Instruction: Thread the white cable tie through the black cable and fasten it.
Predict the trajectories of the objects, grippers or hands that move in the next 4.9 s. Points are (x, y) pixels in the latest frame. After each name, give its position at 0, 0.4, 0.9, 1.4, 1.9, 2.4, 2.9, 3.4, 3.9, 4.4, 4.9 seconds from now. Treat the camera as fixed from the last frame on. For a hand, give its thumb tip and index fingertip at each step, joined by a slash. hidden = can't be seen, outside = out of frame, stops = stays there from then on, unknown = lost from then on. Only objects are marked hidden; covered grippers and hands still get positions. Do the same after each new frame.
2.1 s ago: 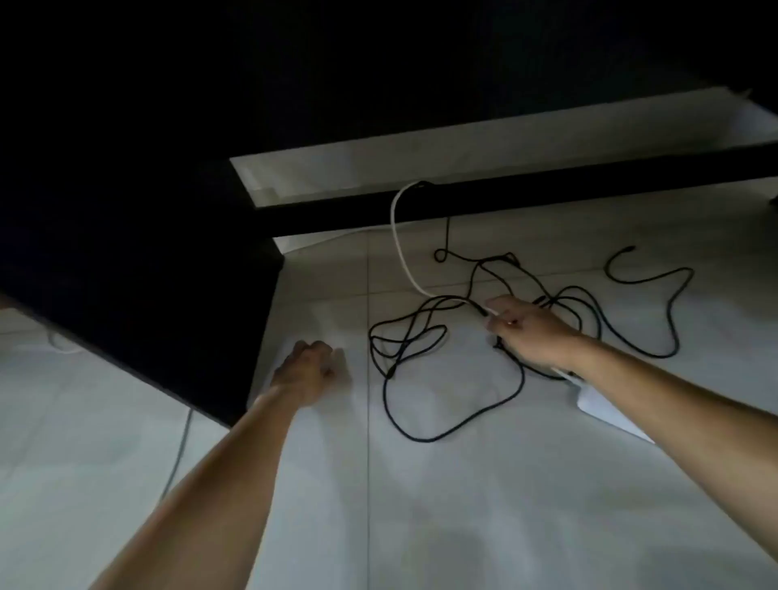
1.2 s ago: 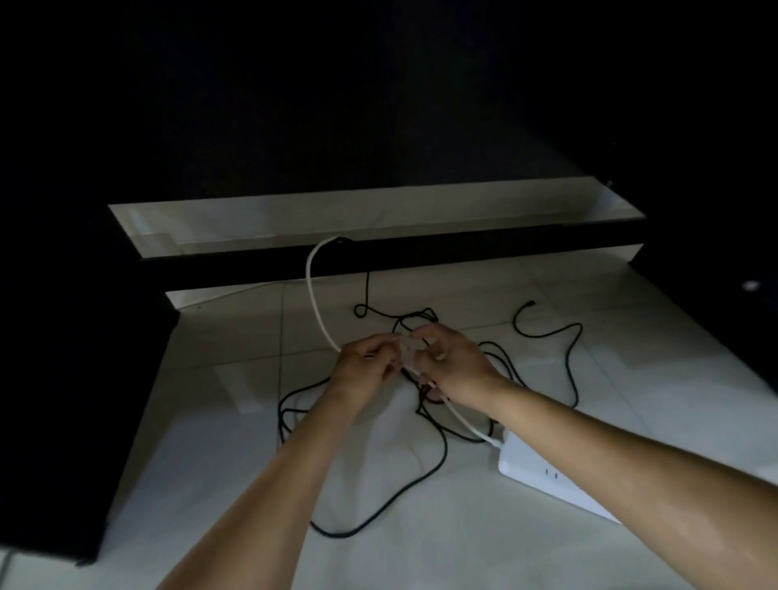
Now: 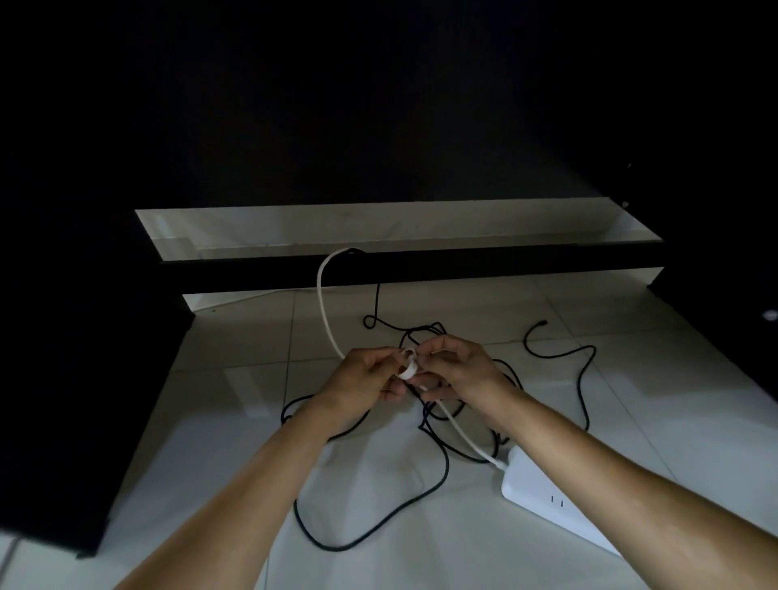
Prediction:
long black cable: (428, 414) (428, 414) (428, 414) (428, 414) (412, 387) (417, 392) (422, 404) stops
white cable tie: (408, 367) (403, 371) (398, 361) (369, 353) (369, 357) (377, 365) (396, 378) (399, 380) (395, 371) (395, 363) (387, 368)
left hand: (403, 353)/(417, 353) (392, 358)/(412, 351) (401, 350)/(394, 365) (373, 339)/(368, 356) (376, 331)/(380, 343) (385, 341)/(391, 353) (401, 356)/(402, 366) (402, 359)/(412, 361) (397, 350)/(405, 356) (402, 351)/(404, 358) (396, 351)/(403, 354)
right hand: (416, 358)/(415, 354) (418, 348)/(408, 348) (406, 351)/(398, 350) (390, 326)/(397, 308) (389, 350)/(391, 355) (412, 373)/(423, 388) (420, 360)/(411, 378) (415, 369)/(407, 377) (413, 362)/(398, 346) (405, 349)/(403, 352) (405, 355)/(401, 354)

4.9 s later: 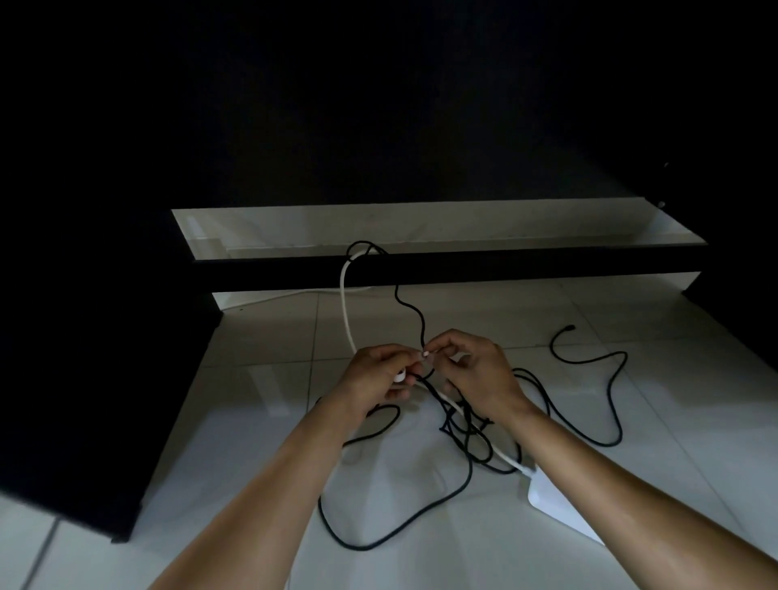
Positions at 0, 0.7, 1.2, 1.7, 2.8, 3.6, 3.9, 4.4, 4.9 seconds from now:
white cable tie: (411, 367) (414, 369) (414, 360) (420, 368) (428, 373) (429, 367) (421, 363) (422, 359) (428, 358)
left hand: (420, 351)/(427, 355) (422, 349)/(430, 351) (408, 349)/(430, 355) (409, 352)/(422, 355) (416, 356)/(418, 360) (411, 355)/(421, 368) (410, 357)/(419, 368) (411, 359)/(418, 367) (417, 358)/(424, 359)

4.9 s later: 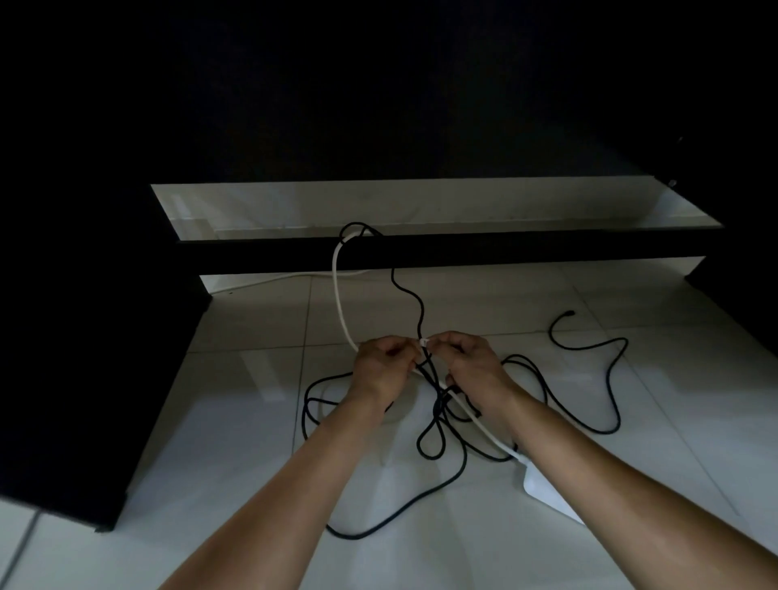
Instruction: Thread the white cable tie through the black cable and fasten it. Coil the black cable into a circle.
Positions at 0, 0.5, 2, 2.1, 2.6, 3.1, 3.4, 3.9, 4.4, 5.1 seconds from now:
long black cable: (440, 397) (436, 394) (431, 396) (433, 396) (493, 390) (443, 386) (476, 378) (522, 359) (532, 345) (454, 356)
white cable tie: (424, 344) (429, 345) (419, 365) (419, 365) (419, 365) (419, 365) (419, 365) hidden hidden hidden
left hand: (413, 344)/(420, 346) (413, 340)/(425, 357) (538, 408)/(551, 406) (538, 403)/(552, 397) (498, 306)/(506, 323) (364, 255)/(387, 249) (461, 307)/(453, 320) (572, 261)/(569, 280) (558, 321)/(568, 310) (484, 263)/(486, 285)
right hand: (428, 338)/(421, 344) (421, 343)/(423, 351) (606, 427)/(590, 412) (591, 411)/(578, 404) (533, 321)/(530, 315) (534, 349)/(537, 363) (564, 256)/(553, 274) (571, 201)/(558, 216) (582, 190)/(558, 205) (498, 365)/(485, 419)

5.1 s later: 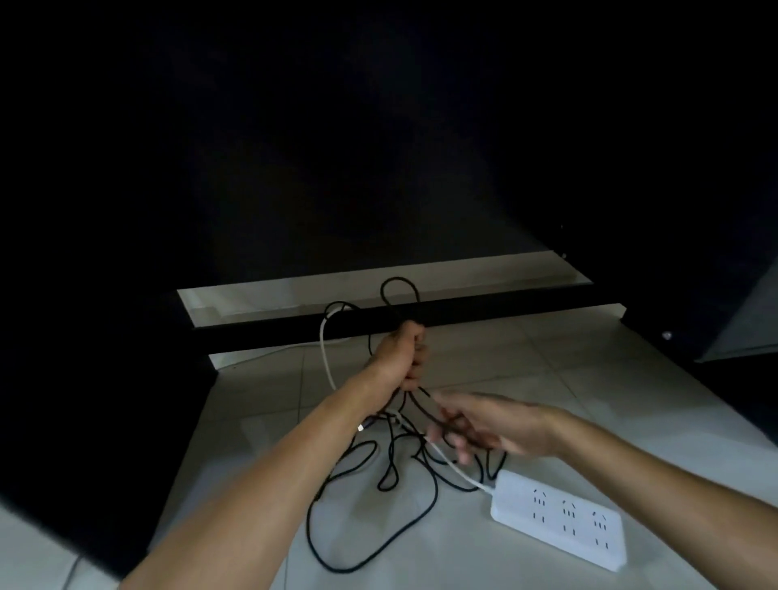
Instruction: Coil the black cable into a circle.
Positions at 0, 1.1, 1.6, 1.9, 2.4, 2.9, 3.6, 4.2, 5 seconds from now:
long black cable: (404, 395) (462, 351) (458, 376) (447, 357) (398, 346) (401, 335) (455, 323) (421, 328) (452, 329)
left hand: (420, 326)/(420, 342) (488, 349)/(483, 344) (472, 383)/(484, 388) (465, 347)/(467, 365) (404, 311)/(408, 326) (412, 314)/(407, 329) (465, 330)/(464, 315) (434, 312)/(433, 310) (491, 339)/(462, 310)
right hand: (431, 397)/(432, 442) (470, 282)/(462, 274) (465, 305)/(464, 316) (476, 281)/(459, 293) (459, 390)/(478, 400) (509, 275)/(527, 282) (473, 278)/(465, 286) (494, 287)/(495, 309) (464, 287)/(449, 292)

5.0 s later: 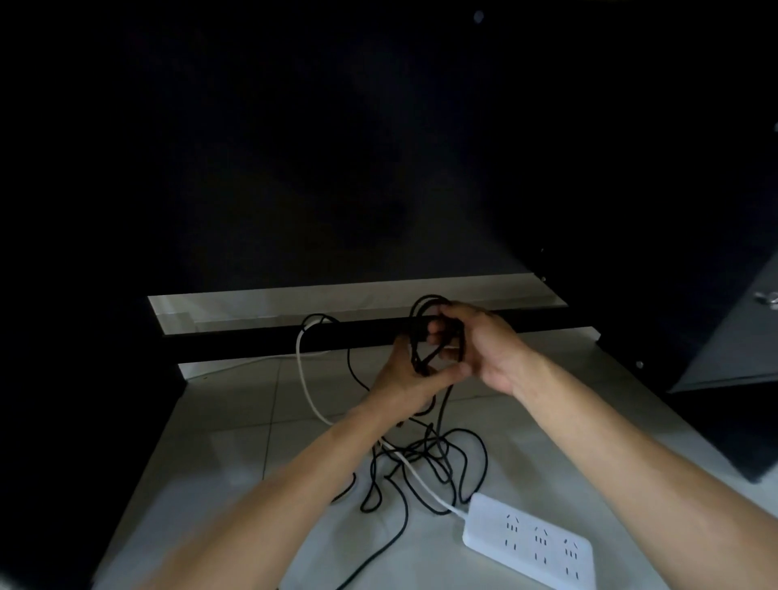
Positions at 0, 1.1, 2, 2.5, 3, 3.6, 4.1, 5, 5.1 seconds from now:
long black cable: (429, 350) (398, 345) (431, 355) (429, 363) (427, 363) (404, 351) (372, 345) (436, 353) (436, 354)
left hand: (467, 363)/(439, 332) (419, 325)/(408, 343) (452, 363)/(437, 368) (456, 377)/(449, 360) (438, 365)/(435, 396) (417, 347)/(425, 362) (381, 331)/(381, 357) (448, 376)/(438, 366) (441, 374)/(436, 377)
right hand: (442, 308)/(428, 313) (427, 370)/(415, 430) (453, 309)/(427, 317) (434, 319)/(435, 333) (439, 317)/(437, 335) (443, 339)/(395, 398) (468, 355)/(479, 371) (442, 325)/(436, 320) (441, 323)/(437, 319)

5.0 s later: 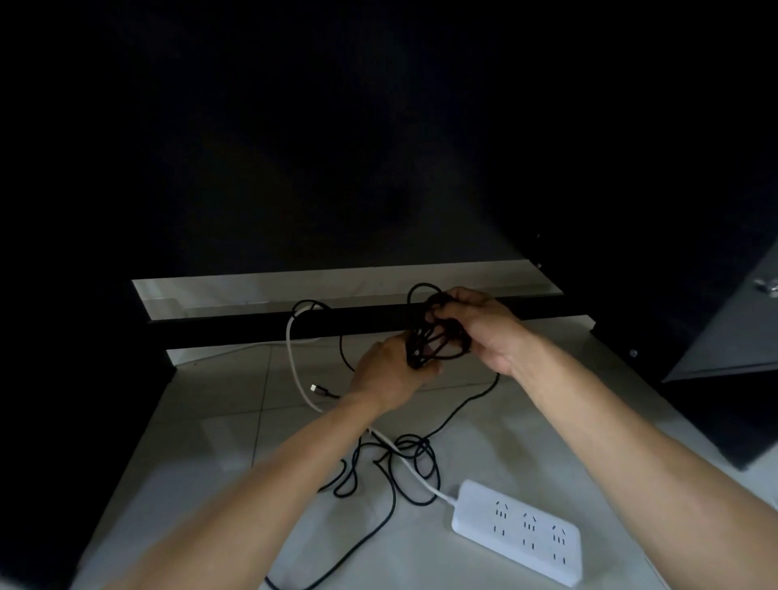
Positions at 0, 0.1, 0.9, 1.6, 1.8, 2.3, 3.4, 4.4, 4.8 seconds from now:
long black cable: (428, 341) (428, 342) (419, 347) (419, 352) (425, 340) (419, 333) (367, 322) (409, 320) (424, 329)
left hand: (440, 364)/(430, 354) (432, 362)/(428, 364) (422, 357)/(415, 345) (421, 367)/(409, 374) (431, 353)/(416, 371) (453, 356)/(448, 340) (374, 321)/(376, 320) (430, 316)/(433, 325) (449, 343)/(440, 331)
right hand: (435, 312)/(428, 307) (434, 309)/(430, 305) (429, 331)/(426, 317) (428, 323)/(433, 337) (434, 308)/(448, 317) (425, 282)/(418, 297) (440, 391)/(452, 408) (467, 284)/(446, 285) (447, 261)/(418, 294)

